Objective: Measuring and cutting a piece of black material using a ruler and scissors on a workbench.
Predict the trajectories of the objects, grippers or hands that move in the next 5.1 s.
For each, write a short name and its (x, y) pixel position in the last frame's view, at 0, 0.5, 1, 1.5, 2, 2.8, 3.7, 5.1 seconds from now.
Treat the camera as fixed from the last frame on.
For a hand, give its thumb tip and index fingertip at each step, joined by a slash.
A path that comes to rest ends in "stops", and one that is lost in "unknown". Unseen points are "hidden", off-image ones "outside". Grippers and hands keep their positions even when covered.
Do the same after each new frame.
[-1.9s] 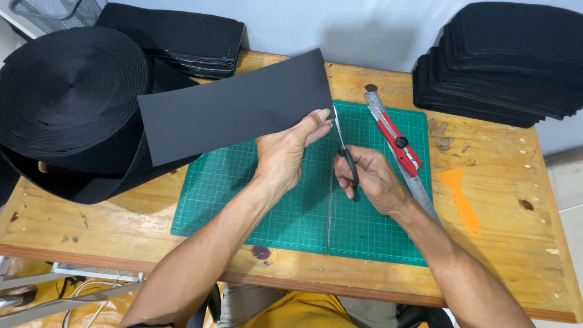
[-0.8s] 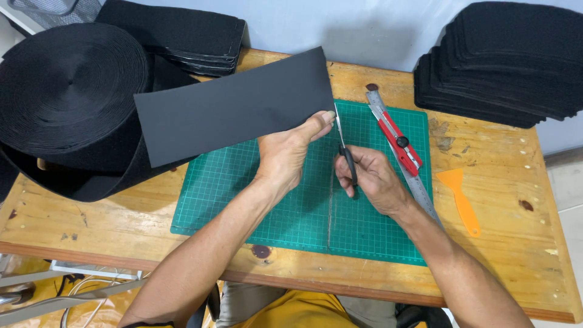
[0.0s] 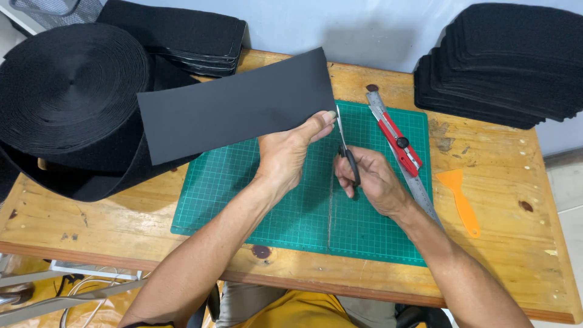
black-handled scissors: (345, 149) (345, 148) (345, 149) (346, 149) (345, 149) (348, 147) (355, 142) (347, 146)

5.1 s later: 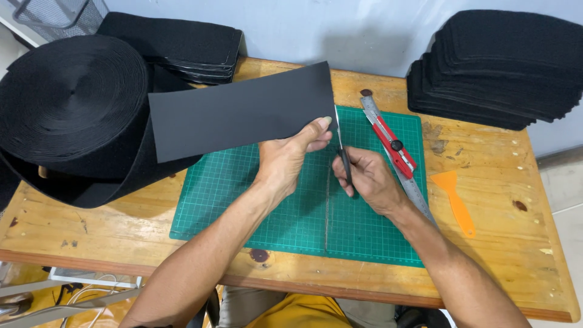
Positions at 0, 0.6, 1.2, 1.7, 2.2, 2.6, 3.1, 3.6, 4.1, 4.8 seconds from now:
black rectangular fabric piece: (244, 113) (247, 113) (252, 114) (254, 115) (246, 114) (240, 115) (243, 116) (292, 151) (296, 176) (279, 162)
black-handled scissors: (343, 149) (344, 148) (345, 145) (347, 145) (358, 138) (348, 149) (353, 143) (385, 123) (368, 134) (346, 152)
left hand: (330, 121)/(322, 119) (333, 123)/(325, 123) (335, 127)/(328, 127) (336, 128)/(329, 129) (330, 121)/(322, 120) (327, 117)/(318, 115) (329, 120)/(322, 118) (354, 146)/(346, 117) (323, 152)/(329, 132) (307, 117)/(303, 122)
right hand: (333, 157)/(337, 176) (336, 156)/(337, 173) (334, 155)/(338, 171) (336, 152)/(342, 172) (350, 145)/(345, 166) (339, 156)/(341, 175) (343, 155)/(342, 168) (370, 137)/(381, 126) (357, 152)/(370, 135) (340, 162)/(339, 174)

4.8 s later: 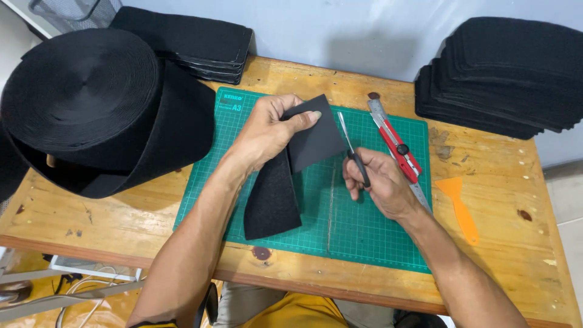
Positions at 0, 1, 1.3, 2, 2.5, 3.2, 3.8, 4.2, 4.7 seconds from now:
left hand: (316, 116)/(311, 121) (321, 123)/(316, 126) (322, 122)/(316, 125) (326, 123)/(320, 131) (324, 129)/(320, 136) (324, 131)/(320, 139) (324, 125)/(318, 132) (326, 129)/(320, 136) (325, 135)/(321, 140)
right hand: (347, 162)/(345, 174) (341, 168)/(346, 182) (343, 167)/(343, 180) (344, 171)/(342, 178) (343, 168)/(342, 179) (342, 168)/(346, 183) (339, 173)/(346, 184) (340, 172)/(346, 183) (341, 168)/(348, 182)

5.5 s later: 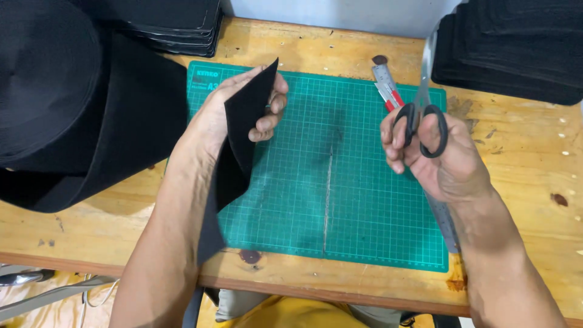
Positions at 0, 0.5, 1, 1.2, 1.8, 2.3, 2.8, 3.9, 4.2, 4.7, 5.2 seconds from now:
black rectangular fabric piece: (234, 162) (226, 163) (117, 136) (129, 125) (111, 138) (152, 129) (145, 136) (191, 159) (286, 176) (292, 198) (301, 176)
black-handled scissors: (423, 100) (408, 109) (426, 87) (429, 82) (469, 77) outside (513, 68) (395, 115) (399, 109) (377, 113) (367, 111)
left hand: (267, 67)/(283, 88) (277, 88)/(288, 96) (165, 28)/(182, 23) (161, 32)/(194, 27) (174, 45)/(199, 33) (184, 44)/(207, 31) (175, 39)/(197, 19) (253, 77)/(280, 67) (310, 104)/(310, 106) (342, 178)/(339, 163) (335, 141)/(315, 130)
right hand: (428, 123)/(399, 147) (387, 131)/(411, 135) (412, 110)/(422, 114) (415, 105)/(422, 111) (448, 93)/(453, 90) (534, 73)/(534, 78) (480, 86)/(477, 112) (386, 122)/(417, 120) (379, 137)/(388, 111) (361, 133)/(386, 112) (355, 137)/(376, 117)

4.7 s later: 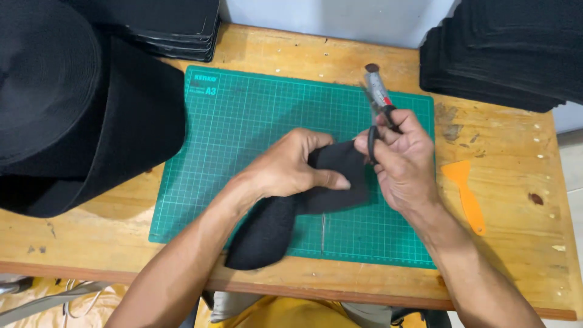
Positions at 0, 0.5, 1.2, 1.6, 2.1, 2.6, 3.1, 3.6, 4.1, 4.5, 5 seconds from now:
black rectangular fabric piece: (299, 200) (307, 179) (313, 181) (305, 180) (310, 178) (317, 179) stops
black-handled scissors: (376, 120) (367, 118) (394, 116) (437, 122) (433, 128) (441, 124) (449, 120) stops
red utility knife: (386, 103) (386, 103) (386, 103) (386, 103) (386, 103) (424, 121) (412, 113) stops
steel ruler: (373, 82) (373, 82) (373, 82) (373, 82) (373, 82) (373, 82) (399, 157) (429, 133) (406, 123) (327, 127) (303, 141)
left hand: (340, 182)/(336, 167) (333, 146)/(314, 136) (301, 177)/(303, 150) (289, 150)/(309, 131) (311, 152)/(325, 143) (316, 156)/(324, 149) (317, 160)/(327, 144) (324, 162)/(329, 147) (327, 164)/(343, 149) (252, 127)/(250, 110) (238, 127)/(240, 122)
right hand: (357, 138)/(380, 119) (352, 142)/(370, 124) (383, 143)/(401, 118) (429, 140)/(456, 121) (461, 140)/(436, 141) (418, 137)/(426, 121) (395, 161)/(404, 141) (424, 116)/(433, 117) (409, 116)/(416, 116) (406, 129)/(410, 121) (383, 149)/(374, 148)

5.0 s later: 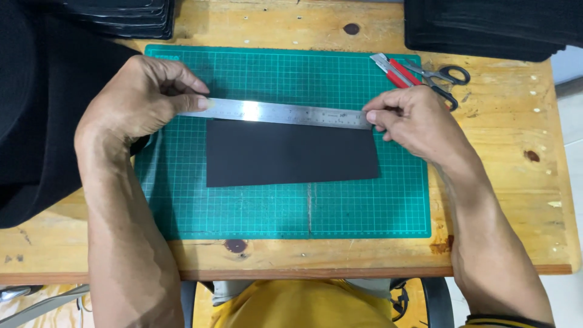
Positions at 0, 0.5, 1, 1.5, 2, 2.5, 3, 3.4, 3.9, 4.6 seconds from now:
black rectangular fabric piece: (291, 152) (295, 155) (291, 154) (294, 152) (302, 147) stops
steel ruler: (278, 114) (281, 112) (266, 121) (248, 123) (257, 119) (282, 108) (296, 108) (299, 110) (298, 112) (255, 125)
left hand: (207, 105)/(208, 99) (204, 108)/(208, 106) (209, 110)/(212, 111) (203, 110)/(210, 111) (212, 106)/(215, 106) stops
right hand: (368, 115)/(358, 115) (361, 116)/(355, 108) (365, 127)/(372, 123) (371, 126)/(364, 113) (387, 104)/(376, 101) (378, 98)/(371, 95) (375, 100)/(367, 103) (379, 103)/(376, 109) (373, 108)/(370, 108) (373, 106)/(372, 105)

